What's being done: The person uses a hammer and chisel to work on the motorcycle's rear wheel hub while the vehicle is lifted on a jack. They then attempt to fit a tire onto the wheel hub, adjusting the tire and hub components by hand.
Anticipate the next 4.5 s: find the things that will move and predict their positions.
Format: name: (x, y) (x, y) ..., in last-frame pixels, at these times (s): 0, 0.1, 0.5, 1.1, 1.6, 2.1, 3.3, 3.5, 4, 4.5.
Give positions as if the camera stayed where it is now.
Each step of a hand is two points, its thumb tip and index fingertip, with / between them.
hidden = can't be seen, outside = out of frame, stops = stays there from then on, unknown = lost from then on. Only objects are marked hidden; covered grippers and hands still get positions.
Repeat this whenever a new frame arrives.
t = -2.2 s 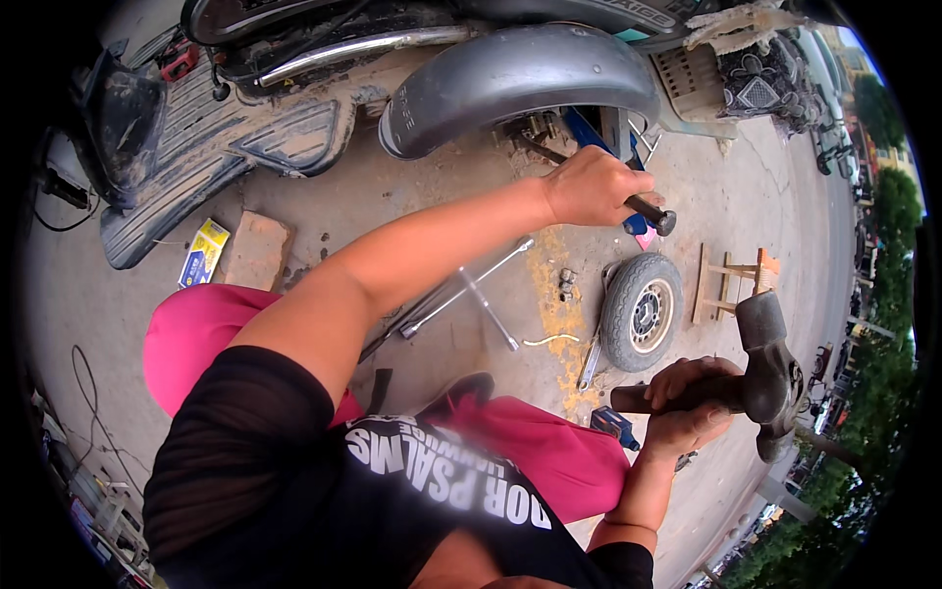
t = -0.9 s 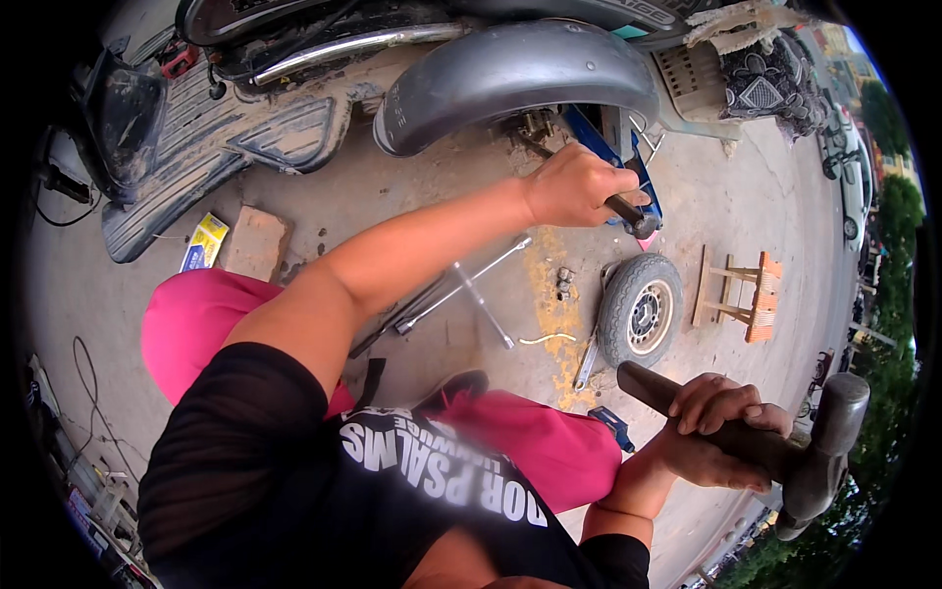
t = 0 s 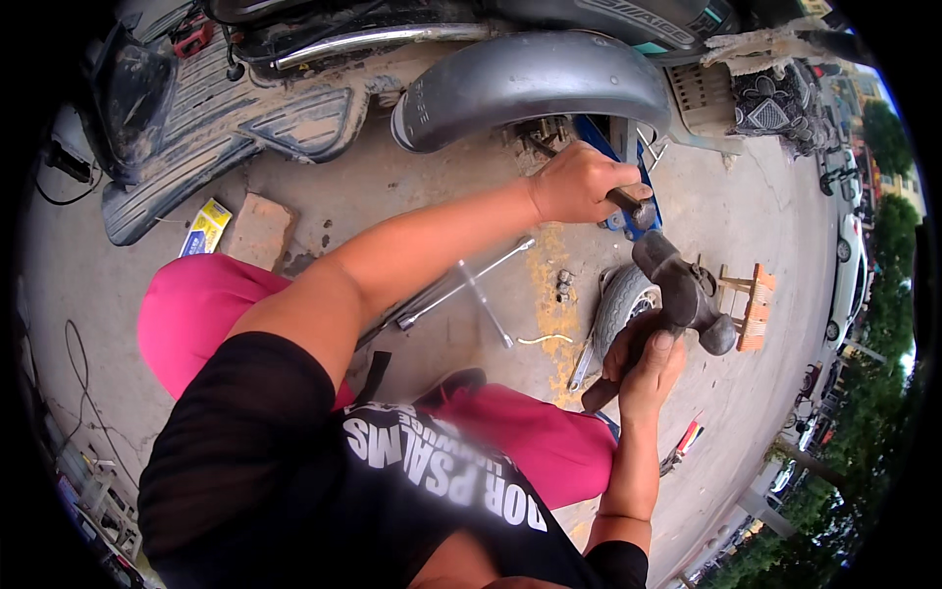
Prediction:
ball-peen hammer with wooden handle: (665, 317) (695, 328) (670, 331) (725, 449) (715, 355) (716, 335) (773, 349) (752, 313) (727, 298) (675, 290)
long steel chisel: (592, 178) (585, 174) (570, 169) (567, 172) (574, 212) (611, 178) (652, 178) (647, 178) (632, 186) (589, 192)
left hand: (638, 204)/(623, 198) (636, 200)/(619, 192) (635, 193)/(613, 186) (625, 198)/(608, 192) (628, 251)/(608, 234) (667, 221)/(657, 208) (668, 202)/(669, 191) (665, 200)/(666, 188) (644, 201)/(655, 194) (621, 205)/(614, 198)
right hand: (687, 365)/(655, 340) (708, 359)/(667, 337) (683, 378)/(649, 336) (702, 447)/(671, 364) (729, 371)/(695, 331) (734, 347)/(698, 319) (781, 331)/(741, 313) (775, 331)/(728, 309) (744, 307)/(698, 305) (667, 335)/(648, 310)

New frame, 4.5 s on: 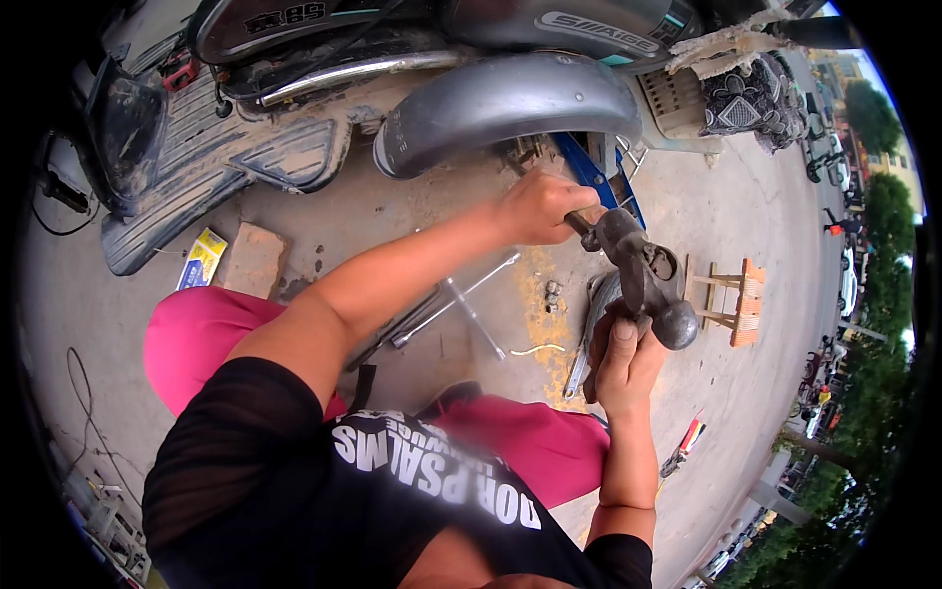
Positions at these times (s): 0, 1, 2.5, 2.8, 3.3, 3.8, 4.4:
ball-peen hammer with wooden handle: (636, 294) (600, 371) (548, 317) (522, 334) (532, 339) (544, 345) (544, 345)
long steel chisel: (556, 208) (509, 228) (463, 275) (414, 306) (412, 323) stops
left hand: (593, 216)/(586, 210) (519, 240)/(525, 234) (483, 273)/(474, 267) (435, 293)/(424, 287) (487, 236)/(481, 228) (508, 118)/(544, 112) (504, 116)/(541, 112)
right hand: (638, 337)/(623, 314) (563, 379)/(586, 345) (535, 327)/(549, 326) (513, 341)/(524, 338) (518, 149)/(489, 158) (506, 173)/(506, 164) (503, 151)/(485, 158)

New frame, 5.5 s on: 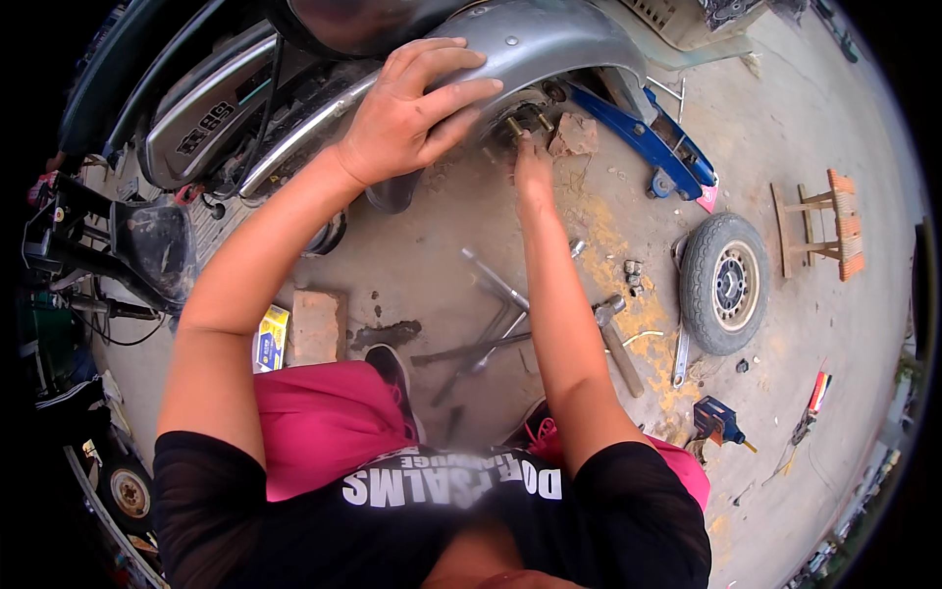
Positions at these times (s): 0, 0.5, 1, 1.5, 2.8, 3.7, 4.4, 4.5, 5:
right hand: (514, 147)/(523, 145) (538, 129)/(523, 141) (514, 144)/(527, 144) (525, 127)/(515, 138) (514, 134)/(500, 150) (532, 134)/(525, 143) (521, 137)/(516, 148) (516, 136)/(514, 146) (522, 133)/(521, 138)

